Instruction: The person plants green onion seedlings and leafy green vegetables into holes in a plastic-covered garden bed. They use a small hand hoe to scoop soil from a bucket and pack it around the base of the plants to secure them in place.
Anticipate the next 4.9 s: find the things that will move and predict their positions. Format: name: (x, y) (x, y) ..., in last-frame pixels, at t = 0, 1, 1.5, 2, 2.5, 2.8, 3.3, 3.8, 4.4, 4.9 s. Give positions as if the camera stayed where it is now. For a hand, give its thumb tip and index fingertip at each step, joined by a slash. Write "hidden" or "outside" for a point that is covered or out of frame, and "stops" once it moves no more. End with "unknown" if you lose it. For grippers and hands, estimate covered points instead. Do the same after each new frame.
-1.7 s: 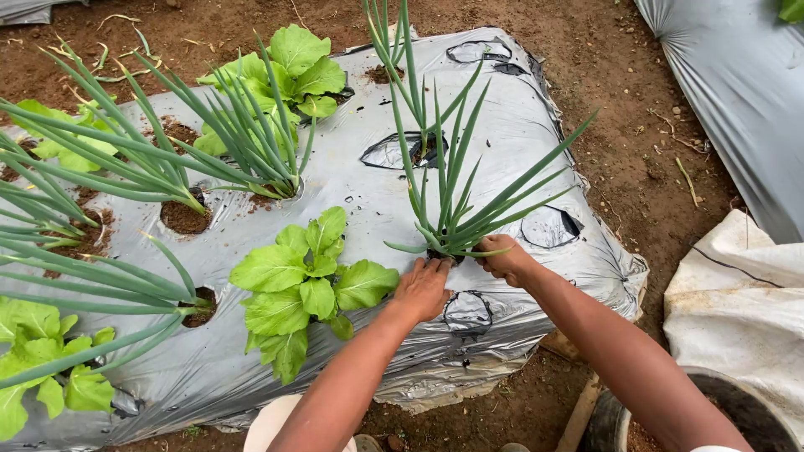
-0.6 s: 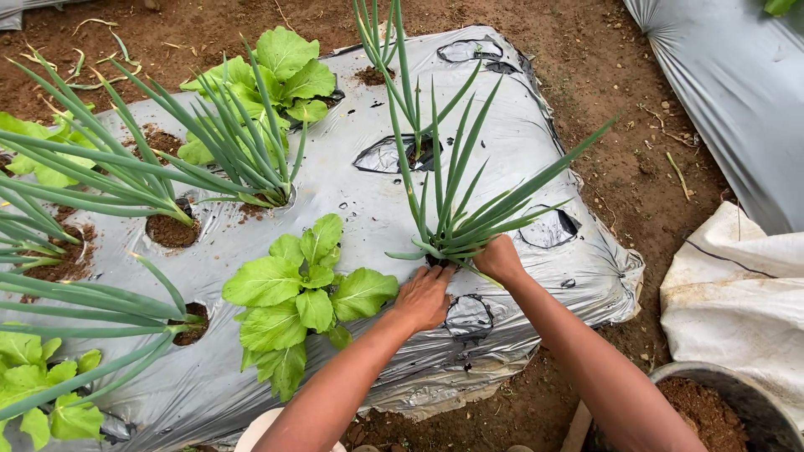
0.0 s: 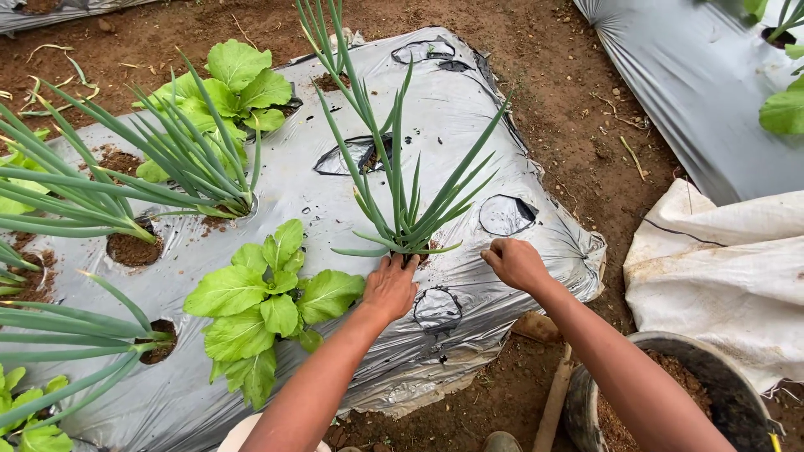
left hand: (414, 285)/(414, 260) (436, 289)/(425, 265) (355, 274)/(356, 266) (378, 186)/(370, 170) (391, 176)/(370, 153) (387, 179)/(382, 167) (387, 178)/(370, 155) (370, 157)/(349, 133) (386, 175)/(381, 168) (391, 275)/(390, 249)
right hand: (483, 256)/(489, 263) (591, 430)/(606, 417) unknown

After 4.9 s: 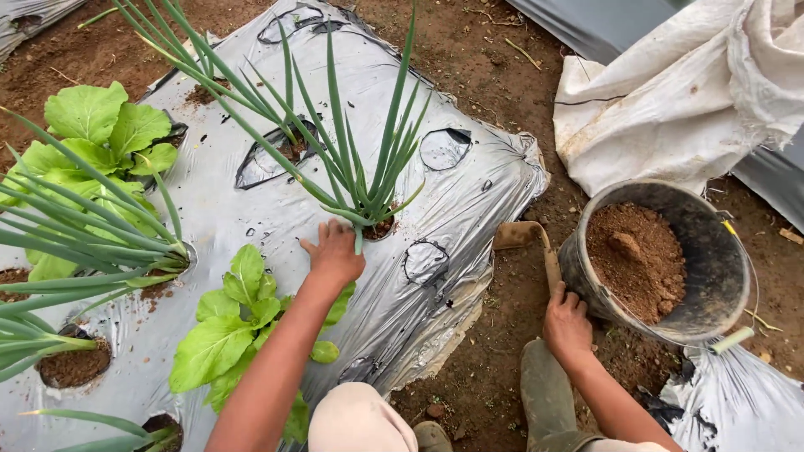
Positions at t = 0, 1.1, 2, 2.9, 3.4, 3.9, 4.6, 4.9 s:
small hand hoe with wooden handle: (553, 267) (554, 300) (549, 330) (544, 321) (538, 326) (552, 307) (549, 317) (548, 301)
left hand: (363, 249)/(350, 226) (478, 346)/(483, 315) (454, 325)/(470, 288) (455, 318)/(471, 289) (455, 319)/(472, 291) (459, 322)/(473, 293) (472, 321)/(484, 291) (469, 316)/(477, 286)
right hand: (553, 307)/(564, 284) (544, 335)/(555, 333) (545, 372)/(556, 368) (540, 362)/(548, 358) (541, 371)/(549, 359) (548, 349)/(557, 348) (543, 355)/(554, 349) (538, 341)/(549, 336)

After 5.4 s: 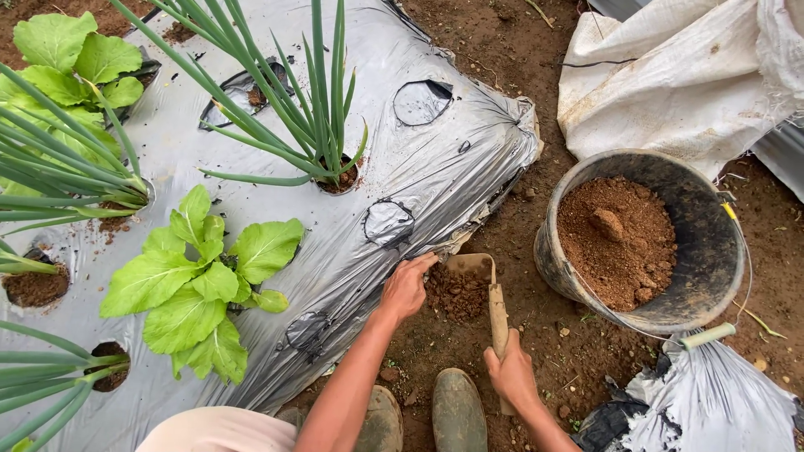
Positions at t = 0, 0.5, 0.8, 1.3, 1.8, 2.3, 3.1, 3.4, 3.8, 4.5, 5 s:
small hand hoe with wooden handle: (498, 306) (492, 307) (487, 311) (496, 312) (517, 305) (516, 308) (533, 299) (523, 283) stops
left hand: (413, 282)/(436, 257) (410, 285)/(432, 261) (409, 287)/(431, 265) (412, 295)/(430, 274) (427, 314)/(432, 290) (441, 321)/(440, 296) (453, 317)/(439, 297) (453, 321)/(443, 298) (448, 310)/(447, 298) (349, 221)/(345, 207) (336, 201)/(330, 197)
right hand: (490, 349)/(499, 341) (489, 350)/(497, 338) (489, 359)/(495, 349) (492, 359)/(501, 352) (504, 349)/(514, 347) (504, 354)/(515, 349) (515, 337)/(527, 339) (475, 332)/(495, 300) (447, 318)/(458, 291) (445, 286)/(447, 289) (344, 144)/(347, 153)

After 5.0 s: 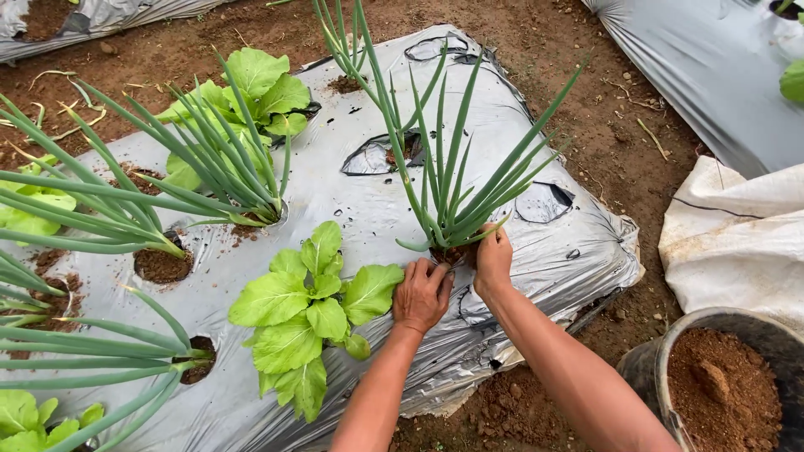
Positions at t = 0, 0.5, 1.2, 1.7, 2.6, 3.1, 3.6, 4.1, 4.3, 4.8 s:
small hand hoe with wooden handle: (620, 424) (620, 424) (620, 424) (620, 424) (620, 424) (620, 424) (620, 424) (620, 424) (625, 440) outside
left hand: (452, 276)/(446, 270) (446, 278)/(445, 274) (431, 264)/(424, 266) (426, 256)/(420, 263) (431, 256)/(422, 262) (434, 255)/(435, 253) (453, 270)/(448, 270) (518, 394)/(518, 389) (512, 419)/(512, 396) (515, 430)/(510, 400)
right hand: (477, 229)/(477, 237) (463, 233)/(452, 230) (443, 266)/(450, 258) (462, 238)/(464, 235) (456, 252)/(462, 242) (457, 253)/(456, 244) (520, 318)/(518, 314) outside outside outside

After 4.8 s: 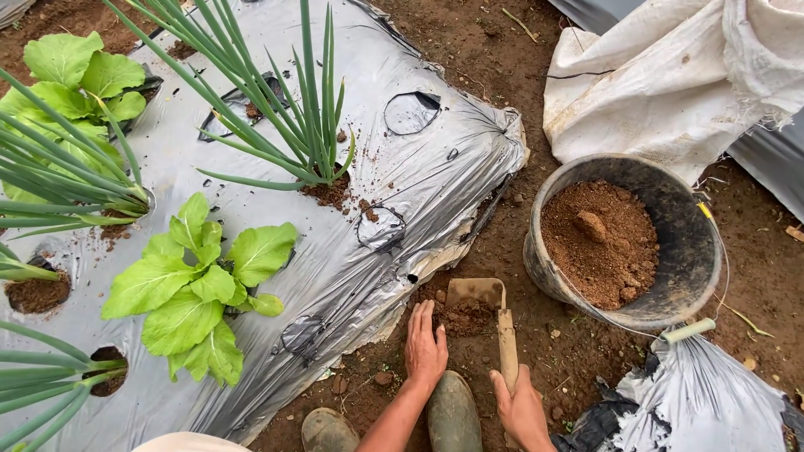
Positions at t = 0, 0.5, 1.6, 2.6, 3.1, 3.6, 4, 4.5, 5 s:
small hand hoe with wooden handle: (506, 331) (503, 330) (502, 332) (503, 319) (519, 296) stops
left hand: (439, 325)/(430, 302) (442, 336)/(438, 314) (429, 336)/(424, 314) (449, 336)/(436, 310) (437, 327)/(432, 312) (426, 327)/(428, 320) (374, 295)/(380, 286) (244, 148)/(245, 148) (275, 115)/(265, 113)
right hand: (495, 372)/(504, 378) (492, 371)/(499, 375) (498, 377)/(505, 378) (493, 362)/(501, 365) (450, 356)/(472, 313) (433, 342)/(432, 320) (437, 347)/(428, 326) (424, 279)/(432, 277) (287, 54)/(297, 63)

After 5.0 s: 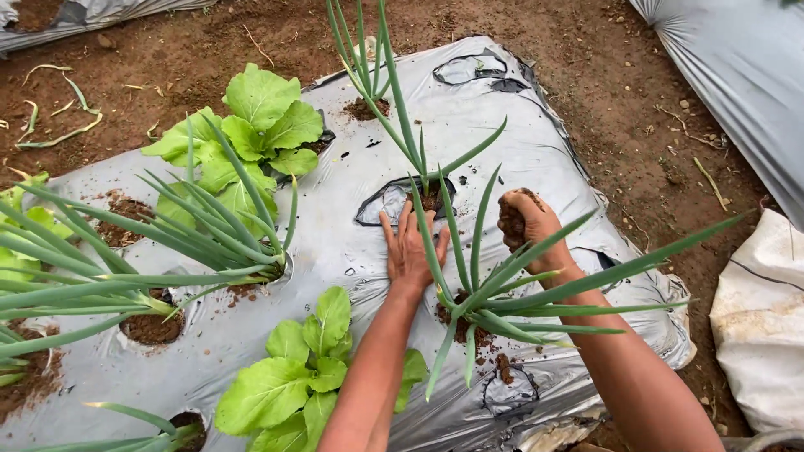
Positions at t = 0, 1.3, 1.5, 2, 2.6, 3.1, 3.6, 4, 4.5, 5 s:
left hand: (446, 228)/(433, 216) (434, 226)/(426, 223) (433, 230)/(425, 222) (436, 224)/(424, 202) (438, 224)/(429, 202) (433, 226)/(426, 217) (439, 283)/(424, 261) (470, 432)/(454, 394) outside/(469, 441) outside
right hand: (504, 196)/(513, 210) (436, 199)/(439, 186) (428, 198)/(438, 188) (441, 207)/(449, 194) (465, 198)/(473, 200) (516, 246)/(515, 244) (512, 219)/(519, 186) (529, 293)/(526, 271) outside outside

